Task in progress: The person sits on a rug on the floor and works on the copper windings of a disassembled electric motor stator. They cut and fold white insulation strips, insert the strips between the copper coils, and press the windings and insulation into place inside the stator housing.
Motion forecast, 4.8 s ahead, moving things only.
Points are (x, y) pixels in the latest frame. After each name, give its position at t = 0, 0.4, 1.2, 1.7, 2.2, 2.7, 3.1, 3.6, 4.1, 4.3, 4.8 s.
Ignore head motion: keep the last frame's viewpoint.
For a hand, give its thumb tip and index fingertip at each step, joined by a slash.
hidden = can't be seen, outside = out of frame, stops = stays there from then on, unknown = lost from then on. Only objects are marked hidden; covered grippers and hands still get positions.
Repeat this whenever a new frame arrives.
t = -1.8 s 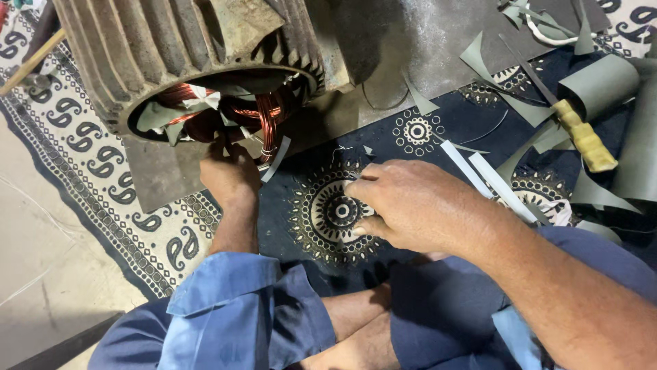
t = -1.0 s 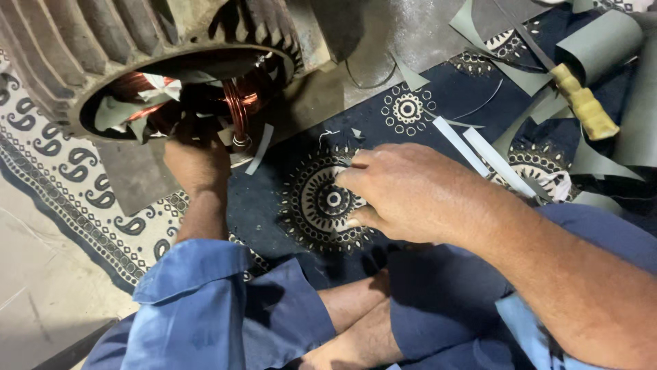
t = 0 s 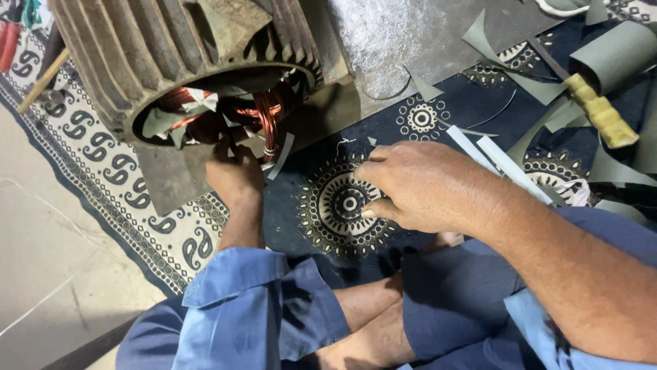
left hand: (238, 145)/(224, 133) (236, 140)/(226, 130) (237, 129)/(221, 116) (235, 131)/(222, 118) (231, 135)/(226, 121) (234, 131)/(224, 121) (235, 128)/(223, 119) (238, 129)/(223, 118) (239, 128)/(222, 116) (241, 132)/(221, 118) (231, 150)/(230, 147)

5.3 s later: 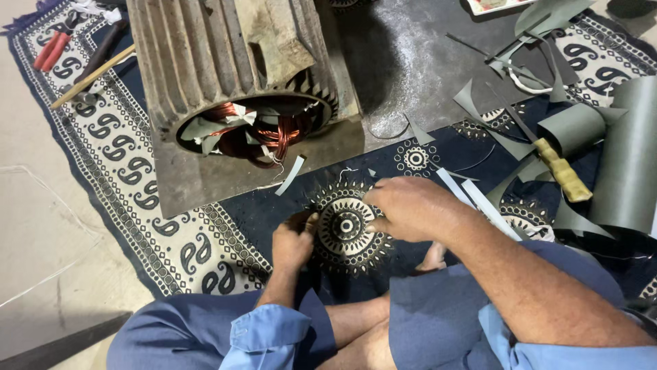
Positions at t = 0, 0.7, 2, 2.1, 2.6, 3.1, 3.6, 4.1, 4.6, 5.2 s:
copper wire coil bundle: (282, 137) (282, 137) (290, 138) (292, 138) (296, 138) (297, 138) (297, 139) (295, 139) (301, 141) (294, 141)
white tie string: (275, 159) (275, 159) (287, 159) (290, 158) (292, 158) (291, 158) (289, 158) (288, 159) (294, 161) (286, 162)
left hand: (314, 216)/(310, 212) (326, 227)/(320, 223) (288, 171)/(283, 156) (291, 170)/(286, 157) (302, 166)/(292, 153) (302, 165)/(294, 158) (300, 166)/(296, 163) (297, 167)/(296, 162) (306, 170)/(298, 167) (311, 164)/(296, 150)

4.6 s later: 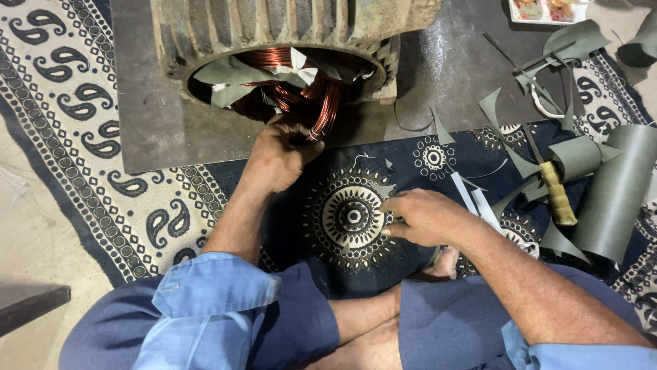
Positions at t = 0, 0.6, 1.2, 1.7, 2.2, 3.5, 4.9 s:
copper wire coil bundle: (326, 113) (322, 111) (326, 107) (324, 108) (325, 111) (302, 115) (306, 105)
white tie string: (315, 135) (310, 135) (316, 129) (319, 133) (322, 138) (453, 149) (453, 149)
left hand: (321, 147)/(310, 140) (332, 142)/(313, 121) (316, 136)/(315, 144) (304, 125)/(315, 138) (304, 132)/(309, 141) (307, 145)/(295, 127) (313, 127)/(300, 126)
right hand: (385, 234)/(382, 210) (385, 232)/(380, 209) (328, 143)/(330, 126) (323, 136)/(325, 126) (331, 137)/(333, 135) (319, 138)/(318, 116) (325, 121)/(329, 115)

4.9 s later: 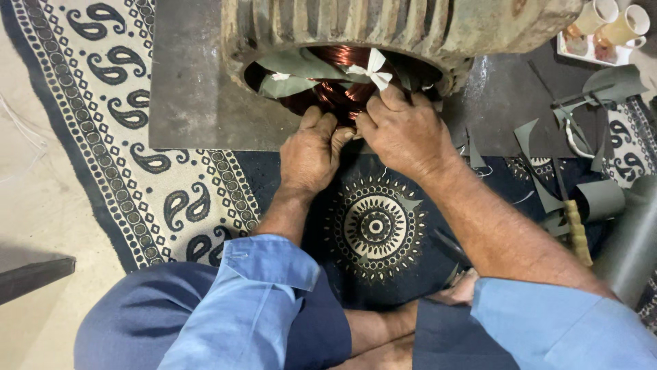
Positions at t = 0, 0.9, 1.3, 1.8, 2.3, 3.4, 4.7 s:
copper wire coil bundle: (352, 108) (373, 114) (365, 117) (357, 120) (344, 125) (349, 121) (346, 119)
left hand: (353, 131)/(337, 127) (343, 134)/(322, 116) (303, 116)/(315, 137) (318, 107)/(323, 127) (305, 111)/(301, 118) (308, 116)/(303, 136) (313, 91)/(293, 115)
right hand: (368, 127)/(372, 121) (352, 173)/(359, 146) (376, 124)/(481, 67) (372, 103)/(471, 67) (365, 100)/(444, 73) (367, 105)/(460, 67) (357, 105)/(461, 71)

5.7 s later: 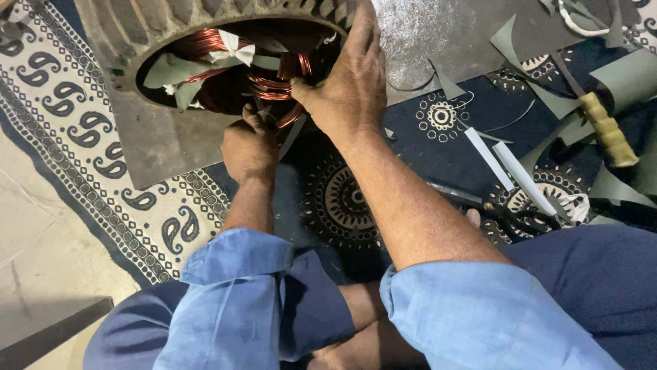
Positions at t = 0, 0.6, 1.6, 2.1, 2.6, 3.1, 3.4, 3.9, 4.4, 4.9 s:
copper wire coil bundle: (281, 100) (279, 96) (287, 91) (289, 82) (293, 81) (296, 84) (295, 83) (301, 81) (282, 82) (282, 82)
small thin wooden stick: (259, 106) (265, 109) hidden hidden hidden (306, 111) hidden hidden hidden (259, 146)
left hand: (248, 92)/(261, 121) (259, 110)/(279, 127) (280, 96)/(294, 116) (292, 82)/(286, 116) (293, 92)/(281, 114) (283, 103)/(282, 68) (286, 97)/(285, 74) (281, 95)/(277, 81) (316, 157)/(267, 106) (345, 199)/(307, 153)
right hand: (294, 81)/(366, 1) (304, 79)/outside (321, 75)/(384, 9) (343, 78)/(402, 18) (334, 68)/outside (337, 68)/outside (341, 67)/outside (317, 92)/outside (568, 152)/(574, 134) (521, 186)/(533, 172)

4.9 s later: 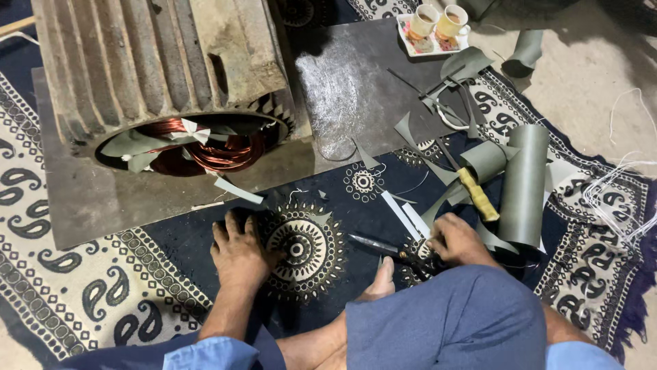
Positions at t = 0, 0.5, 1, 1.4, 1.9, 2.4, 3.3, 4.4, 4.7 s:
short white insulation strip: (239, 191) (239, 191) (253, 184) (253, 182) (251, 182) (252, 182) (244, 191) (253, 216) (260, 215)
long white insulation strip: (417, 221) (424, 224) (382, 64) (378, 56) (378, 56) hidden hidden hidden hidden
left hand: (283, 256)/(248, 214) (260, 215)/(231, 183) (260, 214)/(242, 192) (261, 215)/(244, 191) (258, 216)/(242, 191) (258, 218)/(243, 192) (254, 224)/(240, 196) (274, 270)/(261, 237) (280, 264)/(264, 230)
right hand: (426, 240)/(434, 229) (442, 234)/(440, 226) (394, 109)/(408, 82) (419, 231)/(426, 215) (408, 237)/(410, 214) (412, 228)/(414, 209) (399, 241)/(409, 228) (412, 222)/(408, 220) (411, 218)/(409, 217)

